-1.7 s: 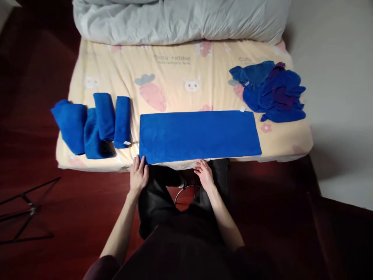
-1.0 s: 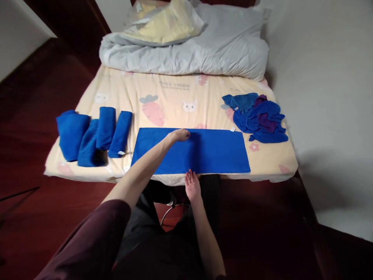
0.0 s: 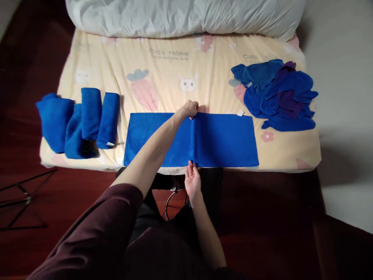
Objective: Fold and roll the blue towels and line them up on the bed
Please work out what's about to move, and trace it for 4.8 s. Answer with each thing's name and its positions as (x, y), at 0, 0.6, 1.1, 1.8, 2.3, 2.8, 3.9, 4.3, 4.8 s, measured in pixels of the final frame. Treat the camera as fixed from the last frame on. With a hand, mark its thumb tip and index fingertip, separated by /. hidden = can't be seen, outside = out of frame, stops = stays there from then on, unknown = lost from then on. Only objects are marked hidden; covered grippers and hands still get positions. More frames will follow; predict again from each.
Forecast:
blue towel: (193, 140) (189, 140) (174, 150) (44, 192) hidden (135, 161) (165, 140) (166, 149) (168, 146)
left hand: (196, 114)/(198, 111) (194, 106)/(197, 104) (170, 69)/(171, 68) unknown

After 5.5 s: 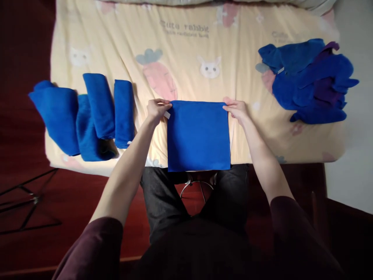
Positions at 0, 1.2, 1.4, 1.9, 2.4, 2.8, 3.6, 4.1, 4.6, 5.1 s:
blue towel: (199, 135) (198, 132) (198, 132) (198, 116) (198, 116) (198, 116) (198, 116) (198, 116) (199, 117) (198, 128)
left hand: (172, 105)/(168, 104) (174, 103)/(171, 99) (173, 98)/(169, 94) (192, 97)/(191, 84) (194, 114)/(194, 100) (193, 141)/(189, 126) (162, 167)/(159, 156) (168, 160)/(171, 150) (169, 152)/(174, 148) (166, 164)/(172, 159)
right hand: (221, 108)/(226, 106) (219, 103)/(223, 100) (220, 98)/(224, 97) (205, 92)/(204, 82) (202, 109)/(204, 95) (203, 135)/(204, 122) (230, 158)/(231, 148) (228, 155)/(223, 144) (229, 150)/(223, 145) (228, 162)/(223, 159)

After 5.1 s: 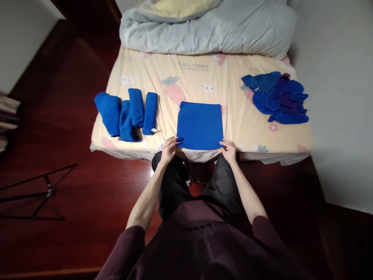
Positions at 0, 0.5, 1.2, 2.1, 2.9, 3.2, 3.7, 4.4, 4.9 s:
left hand: (176, 146)/(180, 144) (179, 142)/(179, 142) (177, 142)/(176, 143) (177, 140)/(176, 142) (181, 151)/(183, 143) (184, 150)/(186, 141) (178, 148)/(185, 140) stops
right hand: (223, 147)/(219, 144) (219, 145)/(217, 143) (221, 141)/(221, 142) (220, 139)/(222, 141) (220, 148)/(216, 143) (215, 148)/(214, 141) (222, 146)/(216, 139) stops

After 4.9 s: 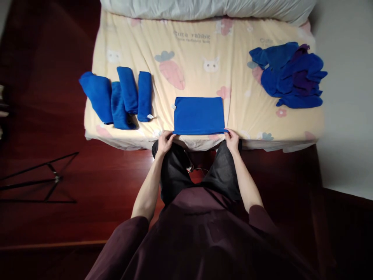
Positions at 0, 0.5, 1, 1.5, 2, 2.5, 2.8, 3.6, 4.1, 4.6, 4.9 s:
left hand: (175, 133)/(175, 134) (174, 132)/(174, 133) (175, 133)/(175, 134) (176, 133)/(176, 133) (175, 132)/(174, 131) (175, 130)/(175, 131) (175, 130)/(173, 130) (185, 138)/(185, 127) (182, 132)/(187, 124) (178, 135)/(180, 130) (176, 130)/(176, 130)
right hand: (225, 132)/(223, 130) (226, 130)/(225, 131) (226, 130)/(225, 130) (226, 130)/(225, 130) (227, 129)/(226, 130) (226, 128)/(226, 129) (226, 128)/(225, 129) (215, 136)/(213, 127) (219, 133)/(213, 125) (224, 136)/(219, 129) (222, 130)/(221, 127)

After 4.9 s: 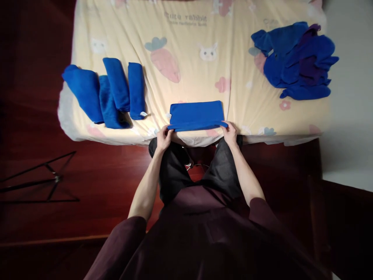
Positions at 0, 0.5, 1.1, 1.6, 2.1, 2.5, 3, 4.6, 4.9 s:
blue towel: (197, 116) (195, 118) (195, 118) (195, 118) (195, 120) (195, 121) (196, 121) (195, 124) (195, 125)
left hand: (172, 128)/(172, 127) (168, 125)/(169, 127) (169, 125)/(169, 124) (169, 125)/(169, 125) (168, 124)/(168, 124) (169, 126)/(168, 126) (170, 128)/(168, 124) (168, 125)/(166, 122) unknown

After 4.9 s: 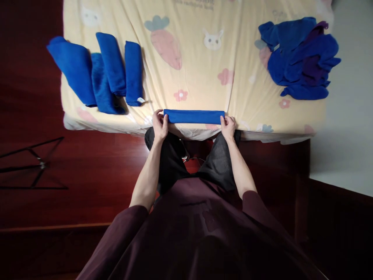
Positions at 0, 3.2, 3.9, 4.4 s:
blue towel: (194, 117) (97, 76) (109, 79) (109, 79)
right hand: (221, 115)/(221, 119) (117, 111)/(126, 104) (124, 113)/(130, 105) (125, 114)/(129, 106)

